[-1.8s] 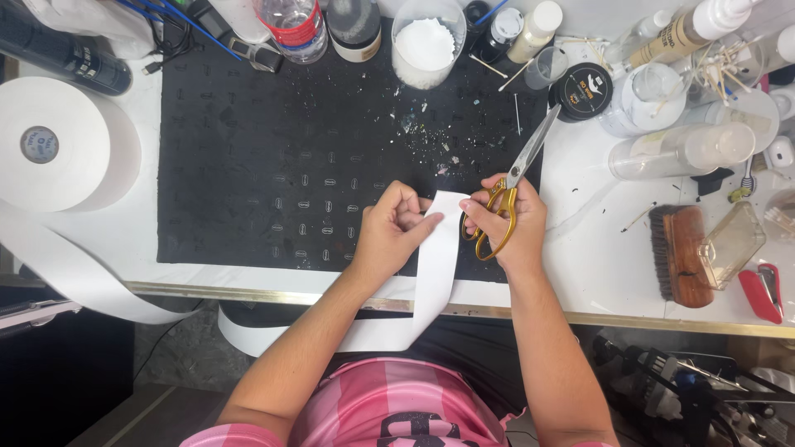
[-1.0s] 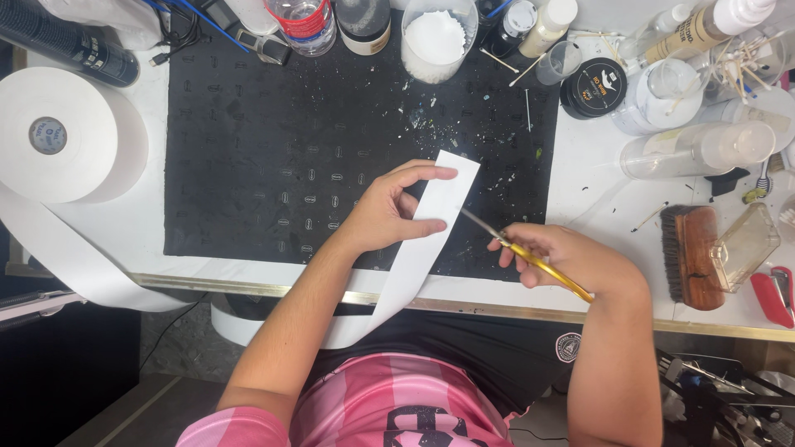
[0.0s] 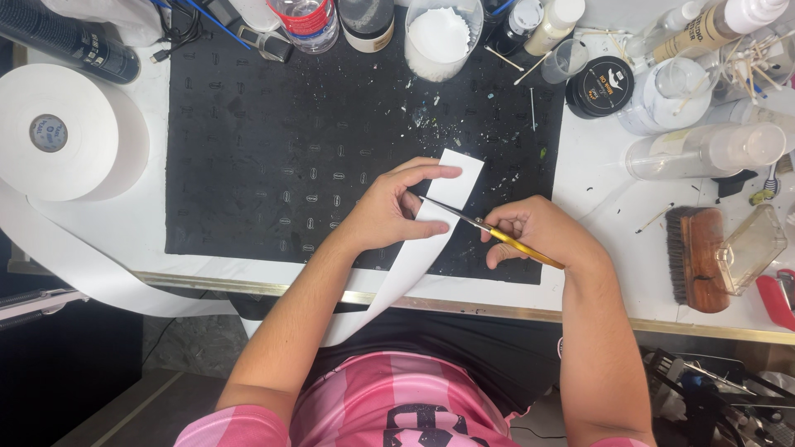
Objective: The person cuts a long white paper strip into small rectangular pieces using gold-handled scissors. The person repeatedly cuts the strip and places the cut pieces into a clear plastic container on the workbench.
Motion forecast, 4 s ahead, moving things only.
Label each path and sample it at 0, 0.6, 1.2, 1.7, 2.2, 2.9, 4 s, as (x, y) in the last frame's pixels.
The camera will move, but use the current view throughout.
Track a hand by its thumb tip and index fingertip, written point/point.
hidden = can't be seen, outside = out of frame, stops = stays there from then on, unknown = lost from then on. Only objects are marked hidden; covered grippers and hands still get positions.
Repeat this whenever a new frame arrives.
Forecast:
gold-handled scissors: (489, 230) (516, 224) (504, 194) (520, 189) (526, 194) (512, 183) (480, 191)
long white paper strip: (414, 261) (429, 227) (459, 273) (441, 251) (390, 248) (408, 235) (397, 232)
left hand: (443, 232)/(457, 174) (431, 98)/(445, 35) (464, 211)/(457, 171) (438, 268)/(438, 239) (346, 278)/(345, 242) (433, 197)/(454, 171) (419, 200)/(445, 152)
right hand: (489, 268)/(490, 245) (510, 247)/(502, 237) (468, 223)/(479, 192) (472, 202)/(493, 182) (479, 201)/(500, 183) (495, 199)/(488, 178) (483, 234)/(469, 200)

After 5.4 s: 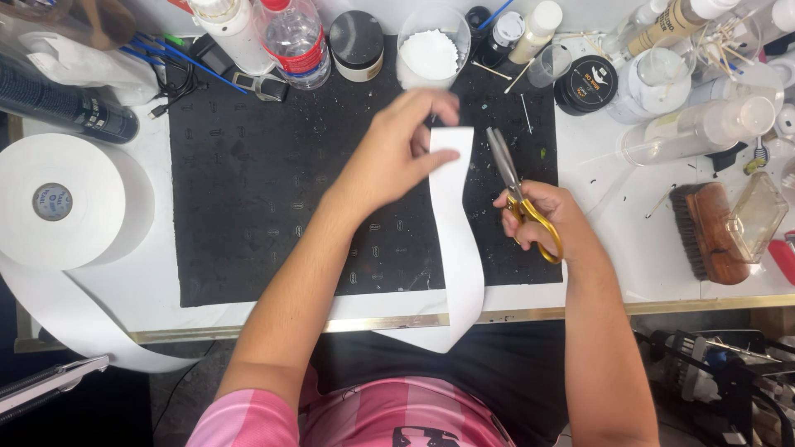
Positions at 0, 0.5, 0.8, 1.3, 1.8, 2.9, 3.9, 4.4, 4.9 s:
gold-handled scissors: (519, 199) (519, 160) (540, 178) (500, 206) (497, 203) (510, 208) (519, 179) (513, 176) (504, 209)
long white paper strip: (458, 242) (441, 245) (421, 239) (414, 250) (412, 252) (437, 225) (450, 253) (423, 237) (413, 247)
left hand: (451, 159)/(444, 123) (457, 200)/(444, 184) (434, 195)/(448, 159) (434, 212)/(456, 163) (434, 214)/(456, 166) (420, 111)/(429, 53) (464, 189)/(448, 163) (427, 193)/(442, 171) (435, 206)/(452, 166)
right hand: (508, 230)/(499, 202) (479, 177)/(500, 160) (531, 201)/(515, 182) (509, 242)/(486, 212) (498, 246)/(490, 214) (517, 224)/(502, 220) (478, 202)/(494, 173) (495, 206)/(496, 177) (512, 258)/(496, 222)

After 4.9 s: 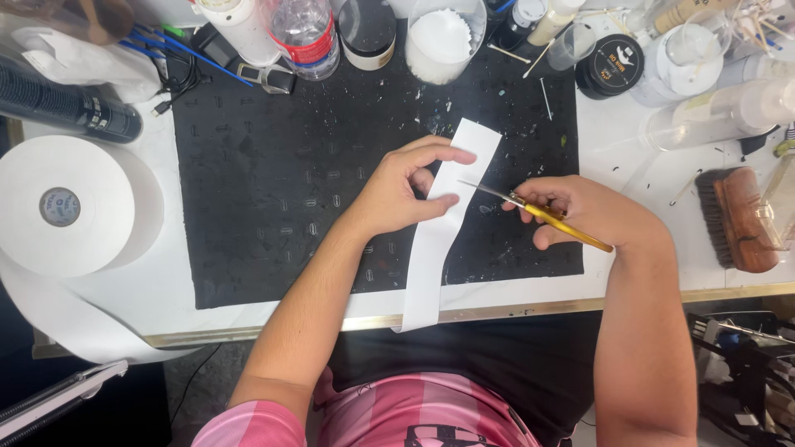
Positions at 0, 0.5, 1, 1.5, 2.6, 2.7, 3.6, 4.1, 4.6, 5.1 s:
gold-handled scissors: (522, 204) (510, 197) (510, 198) (527, 203) (544, 163) (540, 164) (513, 207) (514, 204) (523, 199) (534, 198)
long white paper strip: (430, 246) (428, 248) (427, 249) (417, 216) (457, 244) (448, 245) (416, 253) (418, 251) (409, 232) (438, 222)
small white paper piece: hidden hidden hidden hidden hidden hidden hidden hidden (452, 98) (440, 22)
left hand: (451, 203)/(470, 162) (451, 205)/(468, 158) (450, 207)/(468, 159) (443, 117)/(442, 52) (487, 197)/(469, 154) (480, 205)/(475, 178) (462, 206)/(477, 153) (461, 206)/(476, 153) (451, 160)/(455, 94) (434, 94)/(450, 28)
right hand: (530, 254)/(513, 216) (513, 242)/(495, 208) (508, 238)/(508, 212) (525, 212)/(515, 214) (504, 181)/(517, 159) (501, 182)/(515, 160) (518, 248)/(503, 220) (507, 247)/(506, 216) (515, 228)/(514, 212) (538, 227)/(518, 209)

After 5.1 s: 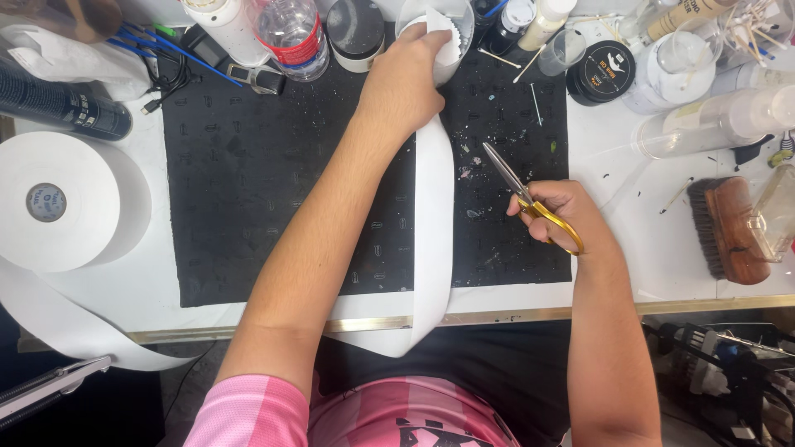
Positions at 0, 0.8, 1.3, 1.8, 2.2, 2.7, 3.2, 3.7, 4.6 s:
gold-handled scissors: (529, 202) (528, 167) (536, 222) (512, 214) (511, 212) (519, 213) (528, 216) (519, 181) (518, 224)
long white paper strip: (434, 223) (444, 245) (424, 250) (419, 254) (417, 253) (409, 245) (430, 223) (455, 253) (418, 262)
small white paper piece: hidden hidden hidden hidden hidden (461, 122) (432, 26) hidden hidden
left hand: (432, 97)/(448, 32) (469, 191)/(454, 155) (462, 201)/(475, 161) (461, 209)/(481, 159) (460, 210)/(479, 159) (450, 180)/(459, 121) (428, 94)/(437, 42) (465, 174)/(455, 125) (427, 215)/(440, 166)
right hand: (532, 231)/(513, 213) (490, 182)/(506, 165) (540, 252)/(521, 231) (511, 259)/(504, 225) (507, 252)/(511, 227) (518, 253)/(516, 230) (533, 251)/(516, 229) (491, 202)/(492, 181) (520, 257)/(511, 233)

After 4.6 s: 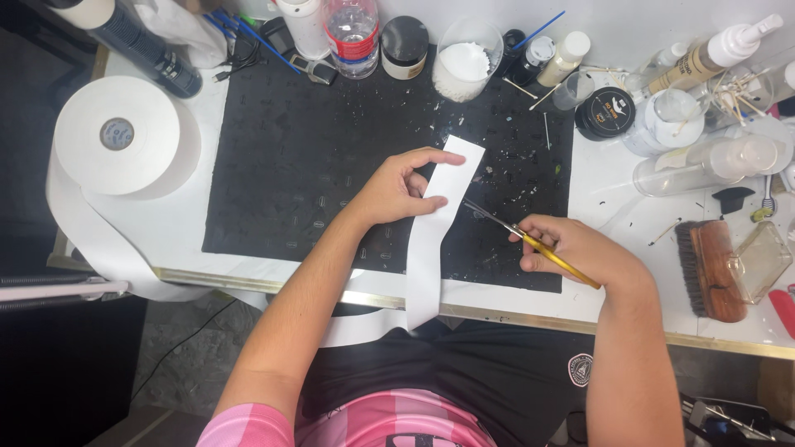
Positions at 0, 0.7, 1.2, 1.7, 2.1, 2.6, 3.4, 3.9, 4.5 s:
gold-handled scissors: (522, 235) (507, 215) (508, 216) (508, 220) (543, 219) (549, 215) (532, 182) (566, 204) (514, 209)
long white paper strip: (425, 248) (425, 248) (426, 248) (421, 252) (412, 224) (482, 230) (474, 241) (445, 235) (426, 239)
small white paper piece: hidden hidden hidden hidden (453, 85) (467, 57) hidden hidden hidden
left hand: (440, 207)/(460, 164) (451, 213)/(474, 164) (450, 213)/(474, 165) (451, 215)/(477, 166) (447, 145)/(456, 79) (446, 117)/(469, 78) (486, 189)/(476, 149) (472, 188)/(478, 165) (472, 196)/(483, 158)
right hand: (519, 265)/(514, 243) (504, 248)/(498, 226) (502, 248)/(508, 230) (506, 251)/(508, 234) (547, 240)/(523, 224) (555, 239)/(526, 220) (496, 191)/(509, 180) (549, 228)/(544, 205) (507, 247)/(506, 219)

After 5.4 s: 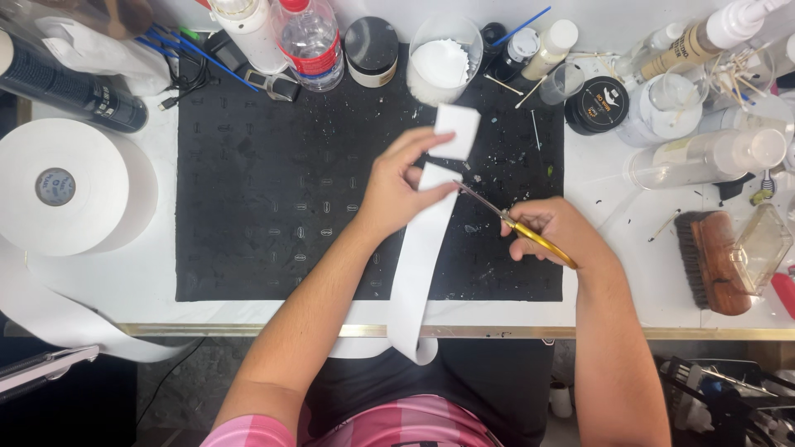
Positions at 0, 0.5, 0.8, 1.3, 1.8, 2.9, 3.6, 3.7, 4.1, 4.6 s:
gold-handled scissors: (511, 221) (523, 215) (528, 197) (521, 167) (525, 208) (502, 197) (508, 183) (513, 182) (503, 159) (509, 164)
long white paper strip: (416, 258) (425, 245) (408, 234) (436, 252) (416, 252) (415, 255) (433, 226) (436, 226) (446, 252) (424, 235)
small white paper piece: (453, 132) (441, 45) hidden hidden hidden hidden hidden hidden hidden hidden
small white paper piece: hidden hidden hidden hidden hidden (437, 115) (429, 29) (428, 34) hidden hidden
left hand: (456, 188)/(455, 135) (437, 113)/(445, 58) (450, 125)/(456, 61) (466, 189)/(453, 159) (444, 195)/(457, 148) (436, 179)/(445, 112) (407, 100)/(440, 37) (417, 104)/(441, 38) (458, 183)/(452, 138) (424, 169)/(435, 126)
right hand: (509, 247)/(507, 234) (524, 241)/(510, 227) (512, 218)/(507, 200) (479, 184)/(494, 168) (525, 243)/(512, 219) (498, 221)/(492, 209) (497, 198)/(490, 192) (500, 198)/(490, 184) (466, 182)/(477, 161) (497, 188)/(494, 159)

